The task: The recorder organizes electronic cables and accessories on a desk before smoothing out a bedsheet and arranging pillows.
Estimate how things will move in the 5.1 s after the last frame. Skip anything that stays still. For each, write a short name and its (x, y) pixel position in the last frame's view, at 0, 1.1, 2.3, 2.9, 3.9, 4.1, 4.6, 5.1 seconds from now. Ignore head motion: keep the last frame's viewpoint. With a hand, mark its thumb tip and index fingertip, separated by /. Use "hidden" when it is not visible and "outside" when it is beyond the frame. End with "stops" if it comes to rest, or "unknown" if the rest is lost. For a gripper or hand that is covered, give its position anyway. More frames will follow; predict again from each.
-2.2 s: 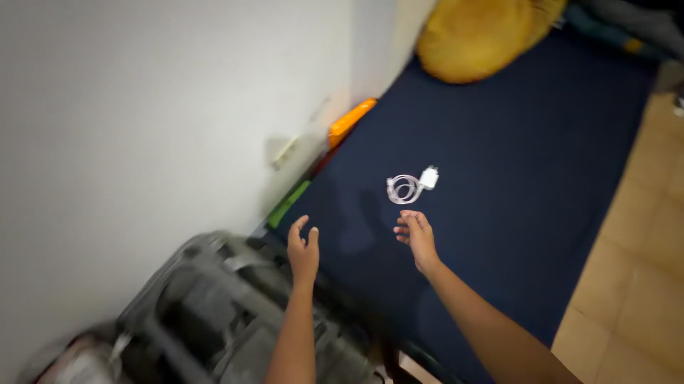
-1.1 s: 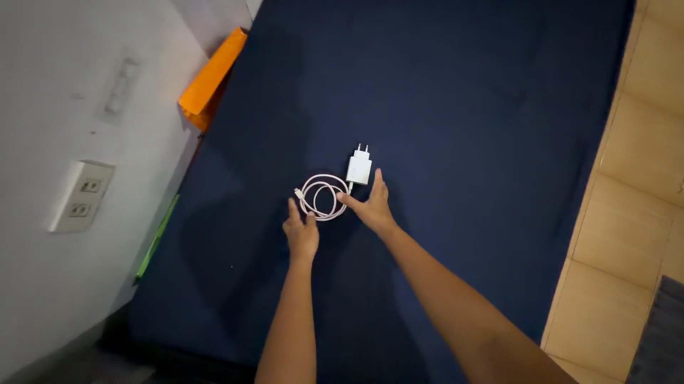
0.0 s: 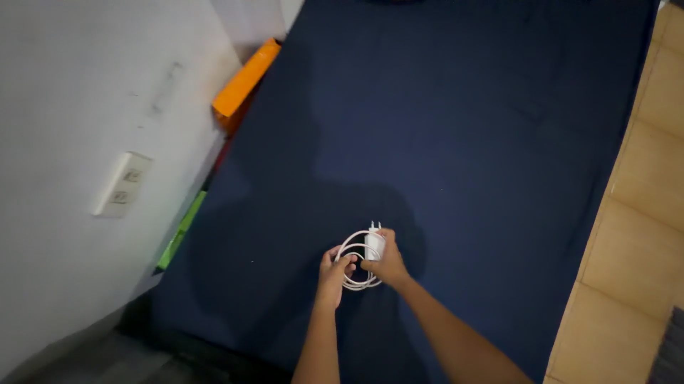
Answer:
white charger with coiled pale pink cable: (362, 256) outside outside outside outside outside outside outside
left hand: (347, 255)/(347, 249) outside outside outside outside outside outside outside
right hand: (362, 264)/(377, 231) outside outside outside outside outside outside outside

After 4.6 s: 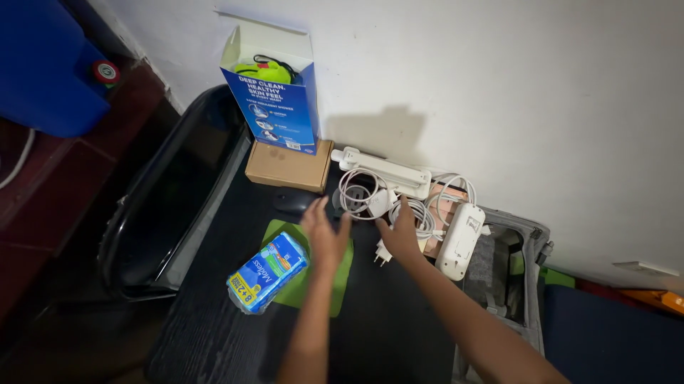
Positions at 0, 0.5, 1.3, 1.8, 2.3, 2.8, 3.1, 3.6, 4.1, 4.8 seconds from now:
blue Modess pad pack: (267, 272) (281, 257) (292, 172) (273, 177) stops
green mouse pad: (305, 271) (305, 271) (305, 271) (305, 271) (305, 271) (306, 292) (318, 299) (322, 300) (323, 296) (311, 293)
black computer mouse: (294, 203) (294, 203) (294, 203) (294, 203) (294, 203) (294, 203) (294, 203) (294, 203) (294, 203) (274, 233)
left hand: (349, 216)/(322, 198) (290, 283)/(261, 249) (292, 189)/(297, 151) (287, 198)/(266, 154) (285, 254)/(251, 236) (294, 253)/(275, 247) (306, 257)/(309, 251) (306, 257)/(312, 258) (283, 237)/(287, 234) (280, 219)/(245, 219)
right hand: (378, 219)/(406, 194) (391, 242)/(410, 215) (404, 267)/(421, 237) (389, 273)/(402, 244) (356, 303)/(364, 277) (354, 307)/(359, 291) (355, 302)/(360, 290) (347, 303)/(364, 284) (354, 302)/(347, 295) (338, 298)/(335, 297)

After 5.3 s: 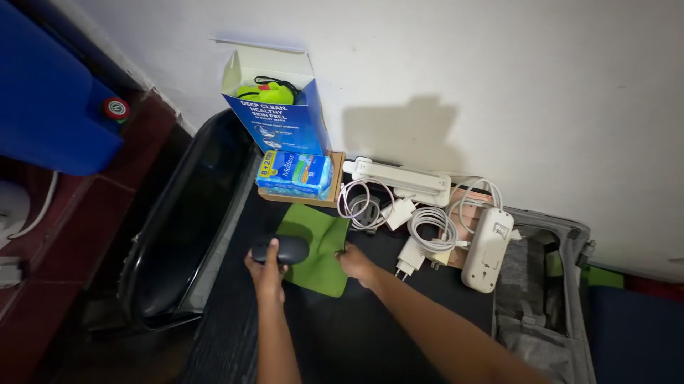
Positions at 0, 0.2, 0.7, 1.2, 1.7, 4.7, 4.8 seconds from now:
green mouse pad: (315, 250) (310, 252) (288, 245) (293, 245) (293, 245) hidden hidden
black computer mouse: (280, 251) (281, 251) (275, 257) (295, 242) (306, 231) hidden hidden
left hand: (275, 241)/(255, 245) (275, 242)/(262, 245) (262, 250)/(256, 252) (280, 238)/(275, 240) (313, 242)/(295, 235) outside outside
right hand: (331, 253)/(325, 249) (330, 256)/(325, 254) (319, 244)/(317, 237) (327, 259)/(334, 246) (399, 280)/(394, 266) unknown

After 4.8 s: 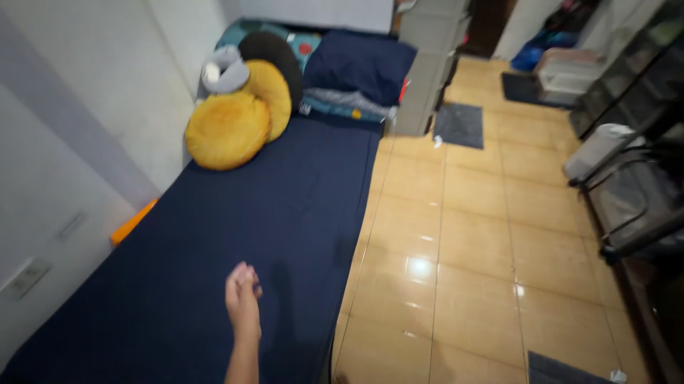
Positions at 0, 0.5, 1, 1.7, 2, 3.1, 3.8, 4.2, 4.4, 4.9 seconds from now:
left hand: (249, 274)/(247, 266) (201, 271)/(195, 264) (182, 320)/(172, 315) (215, 355)/(207, 354) (257, 365)/(254, 367) (360, 358)/(359, 354) (356, 367)/(354, 367) (358, 377)/(358, 371) (356, 375)/(354, 368) outside/(344, 372)
right hand: (415, 330)/(412, 281) (338, 181)/(328, 183) (307, 177)/(297, 185) (280, 220)/(276, 229) (303, 245)/(306, 252) (354, 269)/(354, 282) (357, 281)/(361, 283) (362, 287)/(364, 287) (358, 279)/(359, 282) (363, 271)/(353, 282)

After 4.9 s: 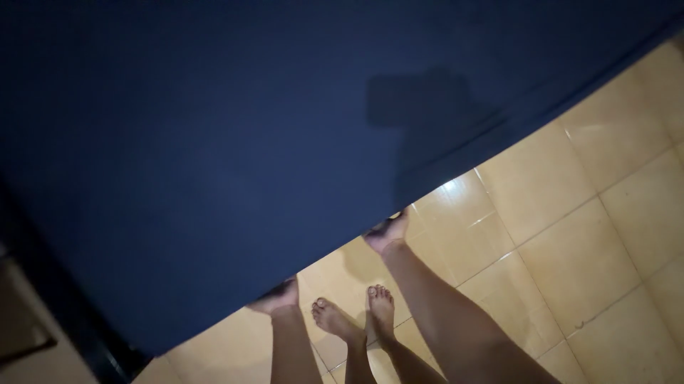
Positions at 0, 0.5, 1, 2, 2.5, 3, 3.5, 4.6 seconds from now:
left hand: (233, 284)/(245, 258) (256, 280)/(276, 268) (334, 234)/(302, 239) (581, 40)/(557, 12) outside outside outside (361, 57)/(324, 38)
right hand: (404, 197)/(376, 192) (433, 188)/(415, 187) (431, 180)/(458, 152) (657, 24)/(675, 11) outside outside outside outside

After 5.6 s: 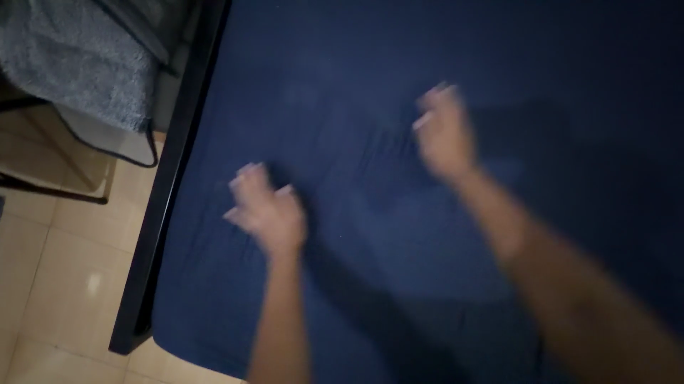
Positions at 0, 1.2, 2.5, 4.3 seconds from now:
left hand: (286, 190)/(258, 166) (182, 348)/(148, 358) (326, 159)/(290, 130) (314, 163)/(278, 141)
right hand: (424, 117)/(427, 99) (228, 380)/(214, 363) (370, 28)/outside (253, 35)/outside

